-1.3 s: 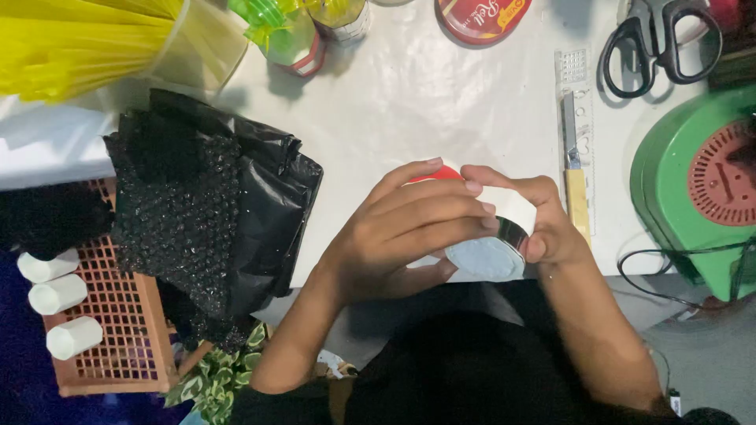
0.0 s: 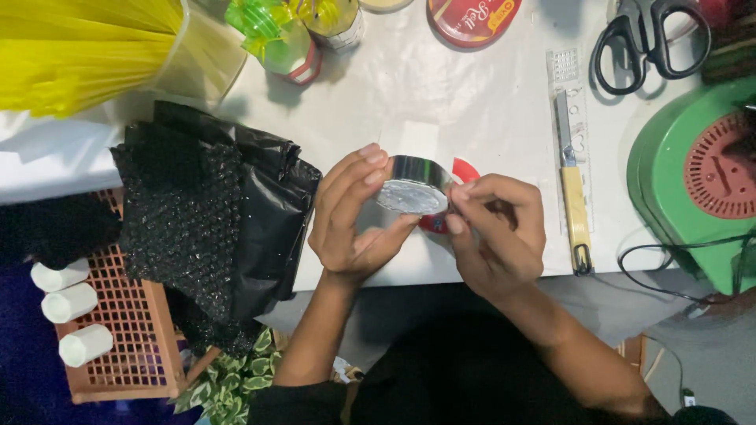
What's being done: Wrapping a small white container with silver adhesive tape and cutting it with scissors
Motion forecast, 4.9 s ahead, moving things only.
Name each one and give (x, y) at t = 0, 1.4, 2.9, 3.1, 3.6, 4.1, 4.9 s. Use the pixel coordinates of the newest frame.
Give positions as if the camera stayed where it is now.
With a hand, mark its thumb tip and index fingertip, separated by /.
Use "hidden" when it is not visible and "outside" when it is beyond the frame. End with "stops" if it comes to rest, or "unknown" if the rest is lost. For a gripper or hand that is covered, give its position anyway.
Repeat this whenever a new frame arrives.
small white container: (413, 189) (407, 169) (433, 168) (453, 171) (472, 174) (467, 185) (448, 204)
silver tape strip: (423, 171) (432, 146) (453, 137) (470, 138) (435, 185) (430, 192) (473, 174)
left hand: (425, 213)/(381, 173) (441, 184)/(366, 160) (427, 223)/(398, 174) (438, 231)/(414, 183) (447, 203)/(438, 200) (456, 221)/(417, 122) (455, 241)/(447, 167)
right hand: (452, 214)/(455, 193) (486, 179)/(473, 163) (430, 195)/(465, 164) (436, 186)/(483, 158) (462, 201)/(506, 149) (463, 219)/(490, 153) (476, 227)/(472, 164)

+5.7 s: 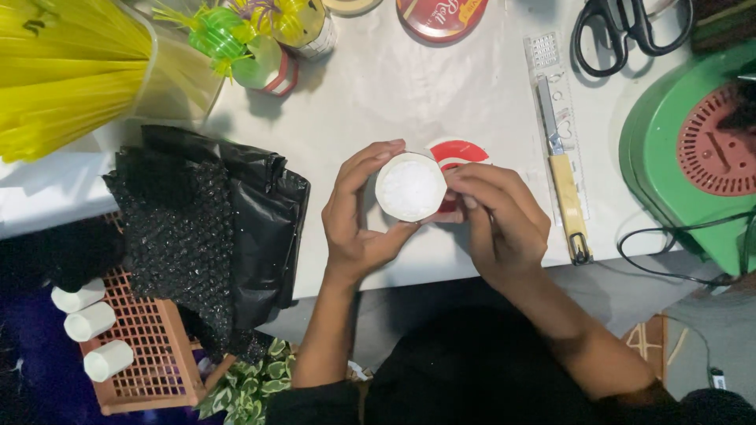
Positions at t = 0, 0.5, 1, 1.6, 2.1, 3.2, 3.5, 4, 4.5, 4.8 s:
small white container: (410, 188) (406, 172) (408, 168) (409, 173) (413, 173) (433, 185) (434, 184) (433, 182) (447, 201) (456, 197)
silver tape strip: (446, 179) (444, 178) (444, 177) (444, 181) (446, 186) (452, 223) (451, 223) (450, 221) (457, 243) (453, 243)
left hand: (433, 209)/(387, 157) (445, 199)/(377, 154) (447, 191)/(379, 153) (449, 193)/(381, 160) (443, 197)/(387, 158) (446, 221)/(421, 161) (445, 220)/(422, 161) (444, 217)/(419, 159) (449, 242)/(436, 164) (453, 238)/(452, 158)
right hand: (469, 189)/(454, 181) (465, 204)/(452, 187) (438, 204)/(452, 186) (450, 202)/(450, 185) (472, 200)/(452, 188) (462, 206)/(467, 200) (465, 203)/(465, 199) (463, 202)/(466, 191) (458, 233)/(454, 153) (463, 229)/(450, 149)

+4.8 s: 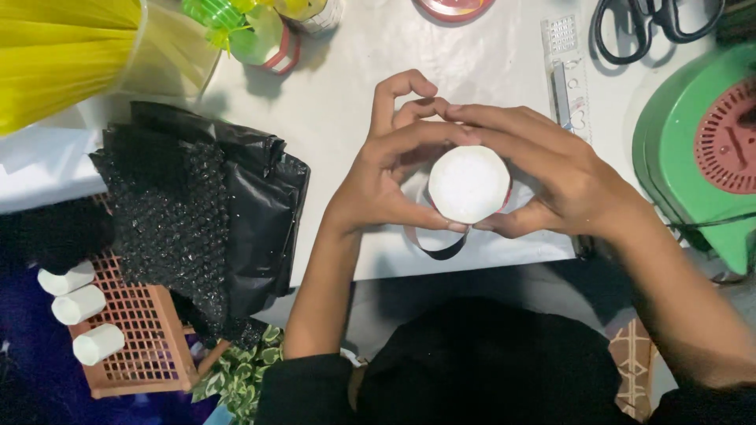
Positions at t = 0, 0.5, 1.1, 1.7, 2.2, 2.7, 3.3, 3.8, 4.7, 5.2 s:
small white container: (469, 184) (477, 178) (471, 176) (458, 165) (457, 159) (458, 150) (459, 150) (459, 148) (471, 157) (483, 150)
silver tape strip: (463, 233) (469, 228) (503, 218) (475, 204) (473, 200) (469, 197) (467, 197) (466, 195) (469, 208) (480, 203)
left hand: (464, 227)/(467, 142) (468, 221)/(476, 140) (467, 224)/(469, 138) (462, 210)/(449, 125) (463, 209)/(448, 123) (462, 200)/(447, 114) (459, 199)/(449, 116) (461, 194)/(450, 117) (471, 198)/(462, 117) (475, 191)/(472, 108)
right hand: (473, 218)/(465, 131) (476, 220)/(476, 134) (530, 209)/(469, 127) (492, 188)/(490, 139) (488, 181)/(488, 149) (485, 173)/(488, 163) (475, 179)/(502, 173) (472, 178)/(498, 166) (474, 194)/(473, 101) (488, 187)/(500, 93)

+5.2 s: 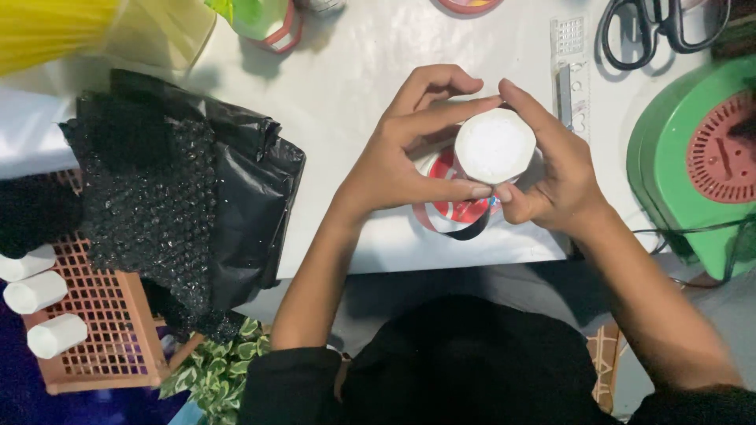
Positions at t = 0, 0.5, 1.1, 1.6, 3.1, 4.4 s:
small white container: (495, 146) (492, 135) (490, 134) (481, 131) (515, 71) (515, 71)
silver tape strip: (490, 201) (480, 179) (491, 167) (487, 166) (440, 120) (456, 140)
black-handled scissors: (657, 19) (657, 19) (657, 19) (657, 19) (657, 19) (641, 212)
left hand: (487, 188)/(493, 102) (439, 167)/(447, 147) (465, 175)/(465, 186) (453, 168)/(458, 181) (408, 134)/(406, 144) (434, 151)/(436, 154)
right hand: (497, 185)/(515, 90) (494, 167)/(506, 91) (478, 168)/(508, 93) (470, 166)/(497, 90) (609, 45)/(644, 16) (622, 276)/(620, 244)

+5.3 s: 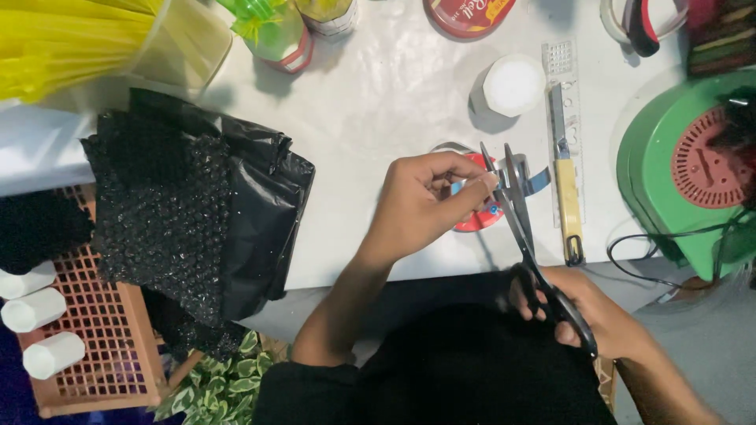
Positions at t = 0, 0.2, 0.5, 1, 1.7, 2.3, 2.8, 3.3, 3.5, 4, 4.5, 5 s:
silver tape strip: (529, 182) (534, 190) (533, 186) (516, 173) (522, 177) (518, 180) (513, 178) (489, 161) (479, 159) (483, 166) (488, 159) (528, 166)
black-handled scissors: (530, 260) (526, 255) (524, 247) (518, 242) (516, 242) (512, 241) (507, 238) (505, 239) (506, 240) (513, 244) (522, 240) (570, 223)
left hand: (490, 182)/(491, 188) (499, 188)/(499, 196) (501, 190)/(500, 196) (497, 182)/(492, 195) (497, 190)/(495, 196) (494, 188)/(491, 197) (487, 184)/(488, 191) (486, 182)/(482, 192) (486, 184)/(484, 192) (487, 191)/(484, 198) (487, 191)/(484, 197) (449, 194)/(449, 169)
right hand: (566, 328)/(541, 317) (560, 320)/(526, 315) (540, 319)/(517, 304) (537, 316)/(511, 299) (525, 308)/(507, 297) (517, 295)/(505, 297) (505, 291)/(504, 295) (500, 288)/(509, 294) (502, 290)/(510, 295) (532, 305)/(501, 298) (537, 293)/(504, 296) (581, 308)/(529, 276)

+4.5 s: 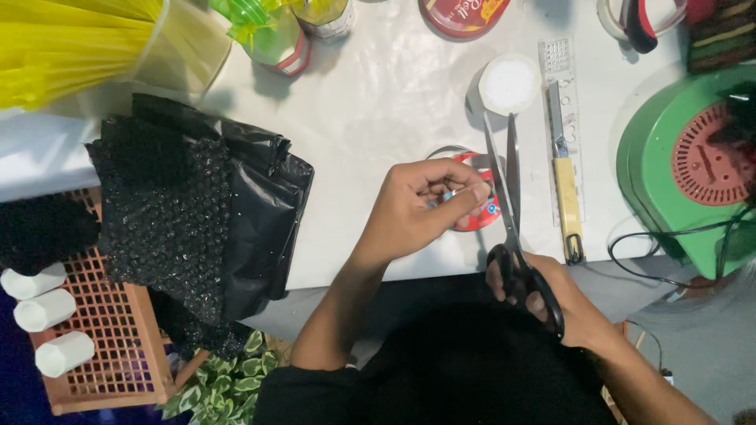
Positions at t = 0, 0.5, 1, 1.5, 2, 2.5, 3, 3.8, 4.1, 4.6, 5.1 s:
silver tape strip: (483, 161) (523, 167) (523, 167) (458, 149) (404, 109) (398, 113) (387, 112) (387, 106) (402, 115) (414, 154) (459, 149)
red tape spool: (474, 195) (474, 195) (474, 195) (474, 195) (474, 195) (474, 195) (474, 195) (575, 131) (518, 180) (458, 200) (455, 203)
black-handled scissors: (514, 242) (557, 224) (565, 234) (613, 214) (599, 92) (583, 83) stops
left hand: (483, 192)/(481, 198) (444, 195)/(445, 170) (469, 184)/(473, 150) (454, 169)/(451, 157) (402, 129)/(400, 112) (400, 126)/(397, 108) (390, 121)/(385, 105) (392, 121)/(390, 105) (384, 125)/(388, 100) (393, 135)/(408, 123) (426, 156)/(435, 140)
right hand: (534, 294)/(504, 297) (578, 309)/(529, 276) (592, 293)/(546, 290) (640, 283)/(565, 267) (593, 129)/(619, 152) (575, 131)/(619, 140) (467, 244)/(500, 127) (542, 163)/(594, 71) (489, 221)/(523, 116) (432, 236)/(449, 152) (481, 149)/(472, 138)

